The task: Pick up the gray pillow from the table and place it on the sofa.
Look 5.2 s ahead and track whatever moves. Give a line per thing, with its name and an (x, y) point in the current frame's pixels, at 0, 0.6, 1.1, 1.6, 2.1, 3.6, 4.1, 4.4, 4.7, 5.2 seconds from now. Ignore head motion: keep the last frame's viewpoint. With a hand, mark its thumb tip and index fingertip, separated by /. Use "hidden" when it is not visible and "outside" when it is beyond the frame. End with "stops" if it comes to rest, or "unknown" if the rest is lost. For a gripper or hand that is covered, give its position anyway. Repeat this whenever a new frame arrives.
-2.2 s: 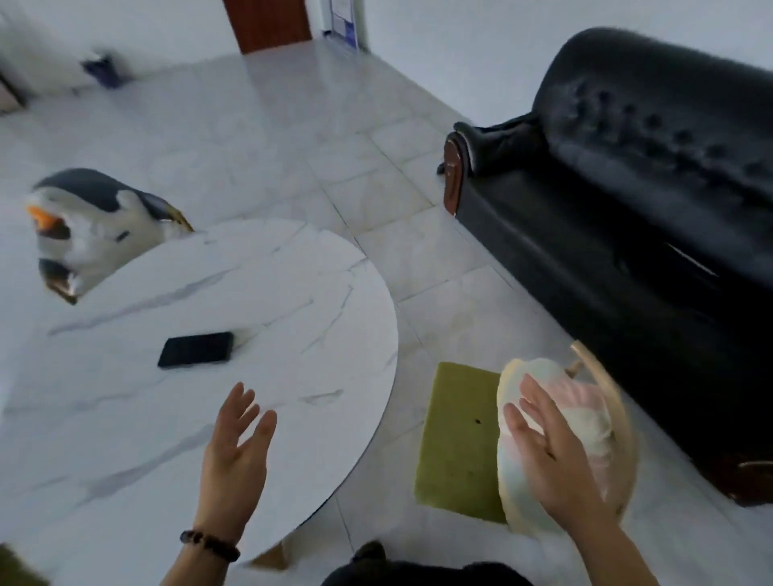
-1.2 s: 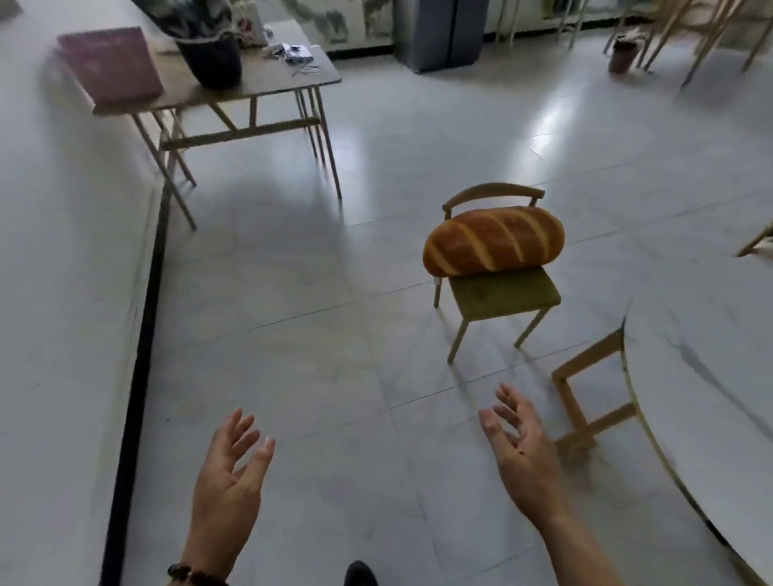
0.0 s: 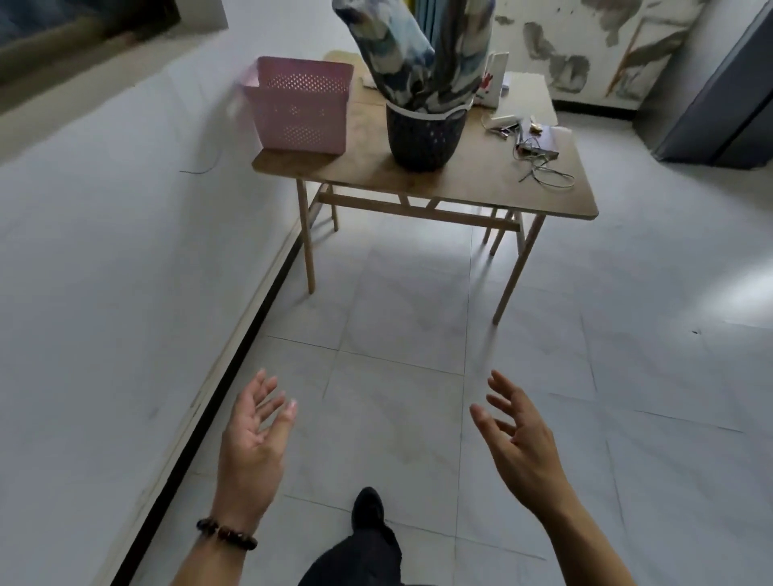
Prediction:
wavy striped pillow with gray back: (459, 51) (459, 51) (459, 51) (487, 49) (491, 33) (584, 276) outside hidden hidden hidden
left hand: (293, 404)/(267, 369) (363, 164)/(355, 145) (400, 90)/(400, 79) (418, 106)/(413, 115) (421, 115)/(407, 115) (582, 200)/(590, 217) outside unknown
right hand: (477, 410)/(492, 369) (451, 185)/(465, 169) (443, 62)/(486, 57) (442, 46)/(489, 51) (457, 20)/(471, 26) (497, 284)/(549, 381) outside unknown

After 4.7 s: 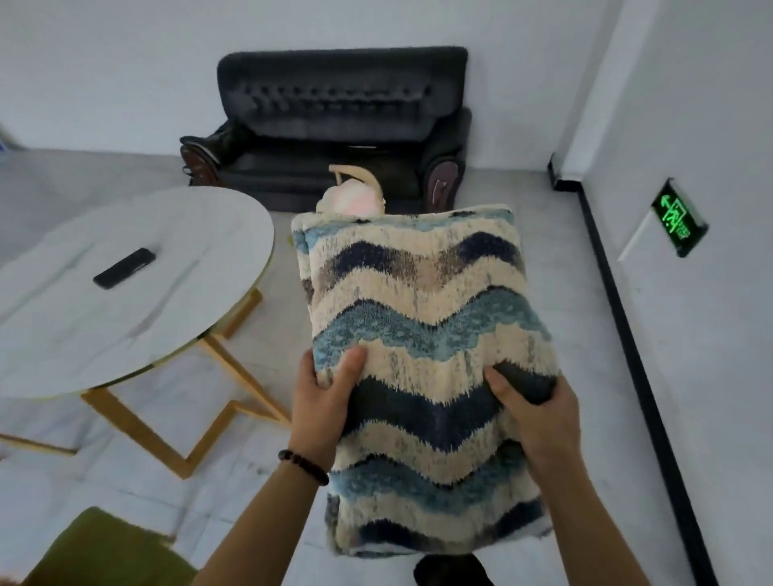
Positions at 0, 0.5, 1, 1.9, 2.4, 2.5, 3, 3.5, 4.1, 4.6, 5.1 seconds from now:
wavy striped pillow with gray back: (428, 375) (407, 145) (429, 75) (376, 38) (369, 36) (366, 36) (358, 48) (365, 85) (376, 117) (372, 113) (376, 132)
left hand: (363, 348)/(347, 338) (366, 165)/(361, 167) (403, 81)/(398, 85) (358, 45)/(356, 57) (353, 44)/(354, 47) (348, 45)/(346, 52) (346, 65)/(349, 49) (351, 96)/(351, 90) (363, 121)/(360, 119) (358, 112)/(354, 110) (335, 146)/(334, 149)
right hand: (486, 371)/(510, 354) (446, 150)/(458, 152) (467, 76)/(472, 86) (400, 37)/(407, 46) (385, 54)/(389, 56) (379, 54)/(384, 52) (360, 61)/(363, 56) (379, 95)/(385, 91) (389, 123)/(399, 115) (388, 122)/(395, 123) (384, 151)/(389, 148)

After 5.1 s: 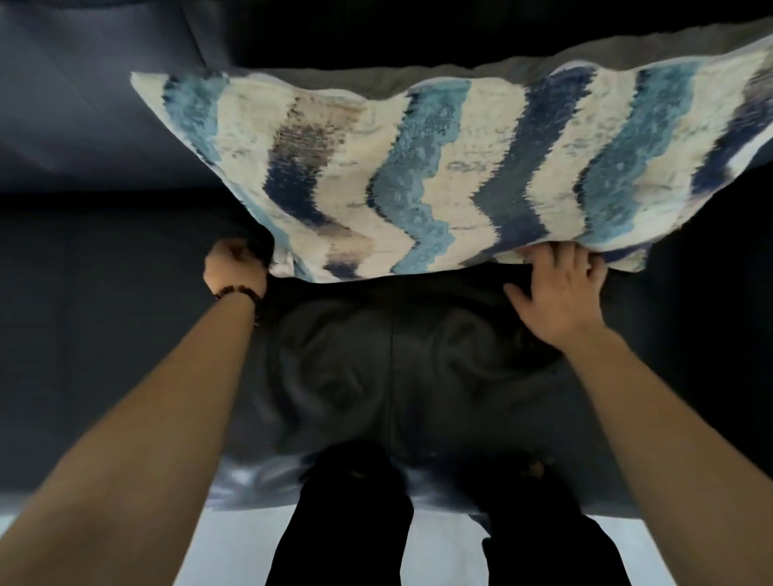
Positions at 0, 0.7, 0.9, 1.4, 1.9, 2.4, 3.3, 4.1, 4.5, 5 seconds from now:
wavy striped pillow with gray back: (465, 169) (444, 171) (443, 174) (455, 176) (447, 172) (453, 157) (462, 176) outside outside hidden
left hand: (246, 249)/(244, 246) (245, 95)/(217, 120) (231, 119)/(211, 144) (324, 242)/(264, 258) (275, 192)/(241, 228) (417, 141)/(353, 77) (396, 211)/(324, 150) unknown
right hand: (512, 286)/(537, 259) (431, 112)/(471, 31) (479, 191)/(512, 94) (545, 241)/(611, 267) (709, 181)/(625, 166) (538, 101)/(625, 44) (532, 227)/(632, 173) unknown

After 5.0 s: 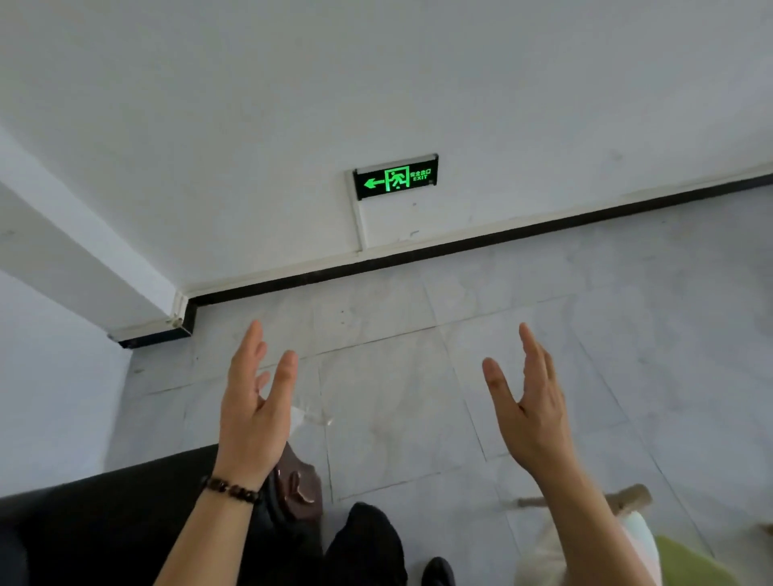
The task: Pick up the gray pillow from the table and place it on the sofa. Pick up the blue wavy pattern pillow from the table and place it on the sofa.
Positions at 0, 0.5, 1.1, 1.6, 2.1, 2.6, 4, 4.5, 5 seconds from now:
left hand: (292, 357)/(258, 319) (515, 133)/(496, 116) (770, 41)/(760, 26) outside outside outside outside outside outside
right hand: (491, 364)/(523, 326) (636, 229)/(691, 228) outside outside outside outside outside outside outside

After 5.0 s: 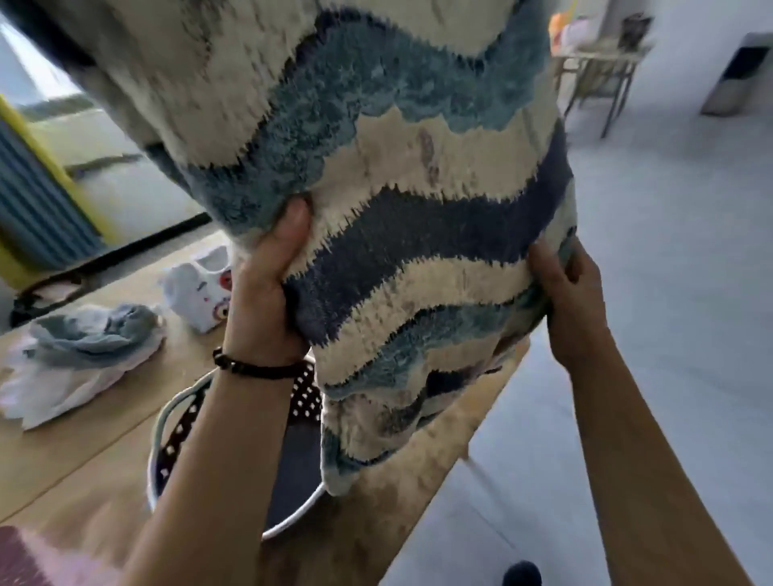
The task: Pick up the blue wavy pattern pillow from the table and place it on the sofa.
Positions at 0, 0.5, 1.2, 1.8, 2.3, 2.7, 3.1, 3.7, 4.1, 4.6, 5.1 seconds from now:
wavy striped pillow with gray back: (380, 199) outside hidden hidden hidden hidden hidden hidden hidden hidden hidden
left hand: (319, 207)/(309, 175) outside unknown

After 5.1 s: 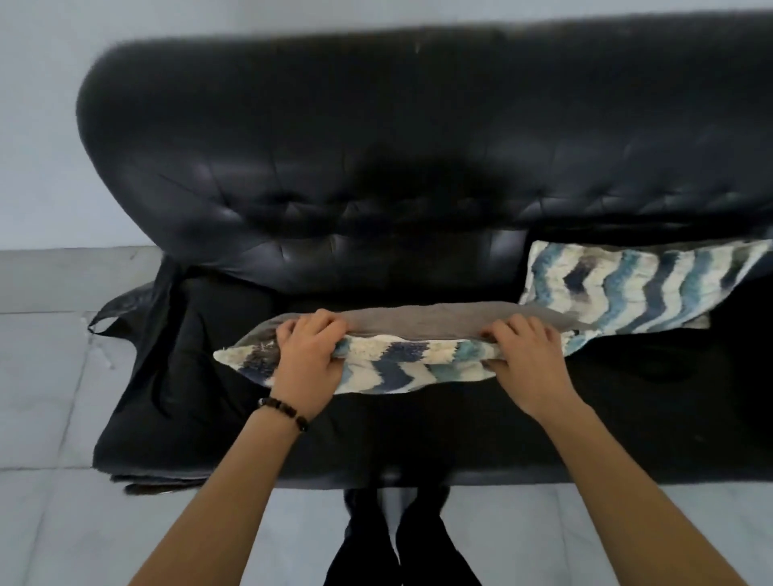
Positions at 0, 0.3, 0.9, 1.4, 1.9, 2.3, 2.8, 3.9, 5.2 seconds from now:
wavy striped pillow with gray back: (405, 350) (384, 329) (378, 295) (379, 291) (370, 287) (373, 281) (373, 277) (364, 286) (379, 296)
left hand: (331, 361)/(347, 336) (327, 333)/(340, 309) (330, 265)/(309, 244) (336, 313)/(292, 310) (324, 303)/(282, 293) (333, 276)/(321, 252) (342, 284)/(323, 257) (342, 321)/(293, 313) (359, 314)/(319, 304)
right hand: (490, 367)/(487, 339) (437, 339)/(436, 317) (416, 267)/(438, 241) (415, 321)/(475, 317) (417, 314)/(462, 305) (344, 293)/(347, 261) (426, 286)/(447, 251) (354, 289)/(358, 252) (420, 314)/(459, 295)

